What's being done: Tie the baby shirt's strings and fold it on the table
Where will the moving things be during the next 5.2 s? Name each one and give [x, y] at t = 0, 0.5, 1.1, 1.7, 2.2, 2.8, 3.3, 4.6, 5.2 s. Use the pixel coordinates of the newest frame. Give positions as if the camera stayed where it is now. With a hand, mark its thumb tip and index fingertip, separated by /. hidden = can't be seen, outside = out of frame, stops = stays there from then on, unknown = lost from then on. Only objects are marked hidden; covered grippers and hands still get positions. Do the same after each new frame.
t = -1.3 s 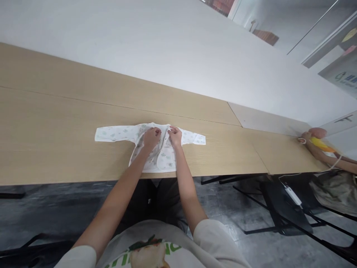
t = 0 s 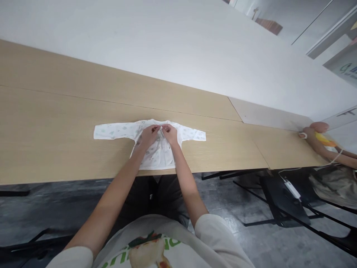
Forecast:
left hand: [159, 127]/[161, 128] [159, 127]/[160, 128] [159, 127]/[161, 128] [159, 128]/[160, 129] [158, 128]/[160, 127] [158, 129]/[157, 124] [156, 129]/[158, 125] [161, 136]/[163, 137] [160, 136]/[162, 137]
right hand: [163, 128]/[161, 127] [163, 128]/[161, 126] [163, 128]/[162, 126] [161, 130]/[160, 128] [162, 129]/[160, 131] [162, 129]/[160, 130] [160, 130]/[160, 132] [164, 137]/[162, 138] [163, 138]/[161, 138]

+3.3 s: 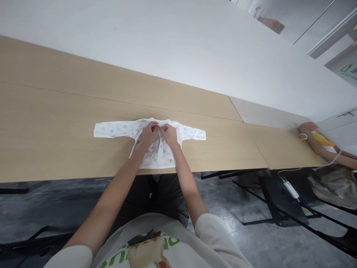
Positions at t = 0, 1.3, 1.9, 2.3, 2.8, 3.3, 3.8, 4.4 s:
left hand: [156, 128]/[158, 124] [161, 135]/[162, 136] [160, 135]/[161, 136] [159, 135]/[161, 136] [159, 135]/[161, 135] [155, 133]/[157, 129] [157, 145]/[159, 145] [157, 147]/[160, 146]
right hand: [160, 129]/[160, 131] [163, 136]/[162, 137] [163, 137]/[161, 137] [163, 136]/[162, 137] [163, 135]/[162, 137] [157, 145]/[162, 147] [161, 146]/[162, 150] [160, 148]/[161, 149]

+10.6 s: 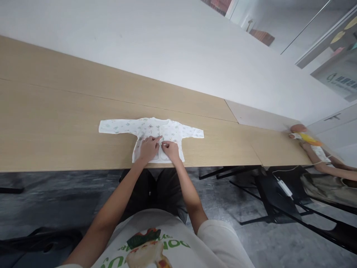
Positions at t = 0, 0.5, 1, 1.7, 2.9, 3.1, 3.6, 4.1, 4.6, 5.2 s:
left hand: [157, 144]/[161, 137] [156, 146]/[159, 141] [139, 151]/[141, 148] [144, 123]/[140, 120] [122, 140]/[126, 139] [114, 141]/[117, 137] [108, 146]/[110, 140] [149, 163]/[152, 157] stops
right hand: [163, 145]/[161, 144] [165, 150]/[161, 147] [173, 155]/[169, 155] [178, 127]/[180, 129] [183, 148]/[182, 150] [188, 152]/[185, 152] [202, 148]/[204, 148] [209, 146]/[211, 143] [176, 143]/[173, 138] [166, 145]/[166, 144]

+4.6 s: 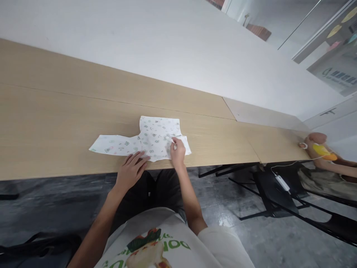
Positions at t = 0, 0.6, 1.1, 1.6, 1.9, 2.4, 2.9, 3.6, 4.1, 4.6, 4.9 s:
left hand: [145, 164]/[149, 158] [145, 165]/[149, 158] [145, 164]/[149, 158] [145, 164]/[149, 158] [125, 152]/[125, 149] [107, 145]/[97, 144] [147, 158]/[143, 145] [141, 156]/[147, 153] [141, 157]/[146, 153] [140, 156]/[142, 153] [142, 156]/[141, 152]
right hand: [174, 144]/[170, 138] [163, 145]/[163, 144] [159, 144]/[159, 142] [155, 150]/[152, 150] [154, 151]/[152, 151] [153, 149]/[150, 148] [152, 142]/[153, 138] [171, 144]/[171, 137] [173, 144]/[169, 139] stops

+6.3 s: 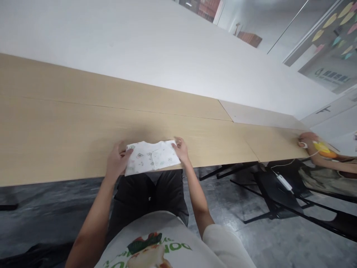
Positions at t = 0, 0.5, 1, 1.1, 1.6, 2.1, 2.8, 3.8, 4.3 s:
white patterned baby shirt: [153, 156] [158, 145] [158, 146] [158, 146] [158, 147] [158, 145] stops
left hand: [133, 150]/[124, 141] [141, 141]/[132, 129] [139, 142]/[132, 130] [139, 142]/[132, 130] [140, 148]/[144, 142] [139, 140]/[140, 134] [138, 140]/[140, 135] [141, 143]/[138, 141] [139, 143]/[138, 143]
right hand: [173, 144]/[176, 138] [178, 141]/[179, 134] [178, 140]/[179, 135] [178, 141]/[179, 134] [178, 143]/[174, 140] [180, 143]/[175, 140] [181, 141]/[177, 140] [179, 145]/[178, 140] [179, 144]/[178, 139]

